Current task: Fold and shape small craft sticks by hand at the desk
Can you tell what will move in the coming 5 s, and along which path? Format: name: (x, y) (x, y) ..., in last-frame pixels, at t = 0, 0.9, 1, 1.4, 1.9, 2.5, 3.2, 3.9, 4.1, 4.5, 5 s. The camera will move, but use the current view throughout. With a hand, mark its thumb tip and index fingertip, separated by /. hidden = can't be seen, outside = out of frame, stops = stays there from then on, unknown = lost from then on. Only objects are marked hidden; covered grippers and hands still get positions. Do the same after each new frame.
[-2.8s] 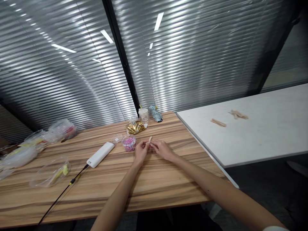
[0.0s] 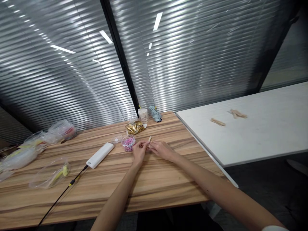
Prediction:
left hand: (149, 142)/(149, 142) (149, 142)/(149, 143) (150, 143)/(150, 144) (149, 141)/(149, 144) (147, 142)/(147, 145) (128, 138)/(130, 140) (131, 139)/(133, 141) (129, 139)/(130, 138) stops
right hand: (150, 148)/(148, 145) (151, 146)/(150, 146) (151, 146)/(150, 146) (153, 145)/(151, 146) (154, 140)/(153, 145) (154, 140)/(154, 145) (152, 141)/(153, 147) (152, 142)/(152, 148) (151, 143)/(151, 148) (151, 145)/(151, 149) (149, 146)/(151, 150)

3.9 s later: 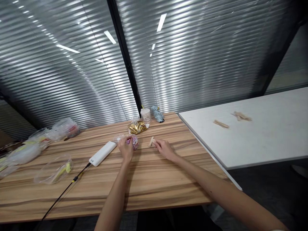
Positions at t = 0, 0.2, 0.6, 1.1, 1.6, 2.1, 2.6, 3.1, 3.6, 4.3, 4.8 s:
left hand: (132, 138)/(133, 137) (132, 138)/(132, 137) (133, 138)/(133, 137) (132, 139)/(134, 137) (136, 139)/(137, 138) (138, 140)/(140, 140) (141, 141)/(143, 141) (144, 143)/(146, 142) stops
right hand: (154, 142)/(154, 147) (154, 143)/(154, 148) (153, 145)/(153, 149) (151, 146)/(153, 150) (151, 146)/(152, 150) (151, 147)/(152, 150) (151, 148)/(151, 150) stops

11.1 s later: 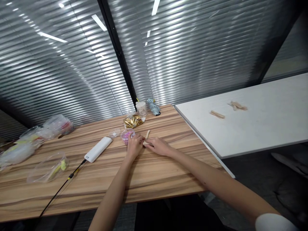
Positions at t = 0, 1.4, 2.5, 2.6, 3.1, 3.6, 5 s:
wooden craft stick assembly: (147, 138) (147, 136) (149, 135) (150, 135) (152, 133) (153, 133) (149, 134)
left hand: (143, 140)/(146, 140) (142, 137)/(144, 138) (146, 137)/(147, 132) (146, 137)/(147, 132) (148, 138)/(148, 131) (149, 137)/(149, 134) (150, 141)/(148, 144)
right hand: (146, 145)/(144, 144) (149, 139)/(148, 139) (149, 139)/(148, 136) (149, 138)/(149, 135) (149, 136)/(149, 137) (149, 135)/(149, 136) (150, 134)/(155, 137)

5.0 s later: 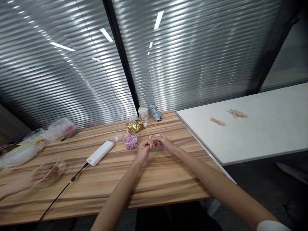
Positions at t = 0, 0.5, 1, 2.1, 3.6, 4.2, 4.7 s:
left hand: (152, 145)/(151, 148) (152, 148)/(158, 148) (155, 146)/(155, 142) (155, 151)/(153, 154) (153, 145)/(151, 141) (155, 144)/(157, 148) (151, 141)/(155, 144)
right hand: (153, 139)/(157, 142) (154, 139)/(158, 143) (154, 140)/(152, 141) (156, 152)/(147, 141) (153, 149)/(149, 147) (157, 141)/(156, 144) (158, 136)/(158, 143)

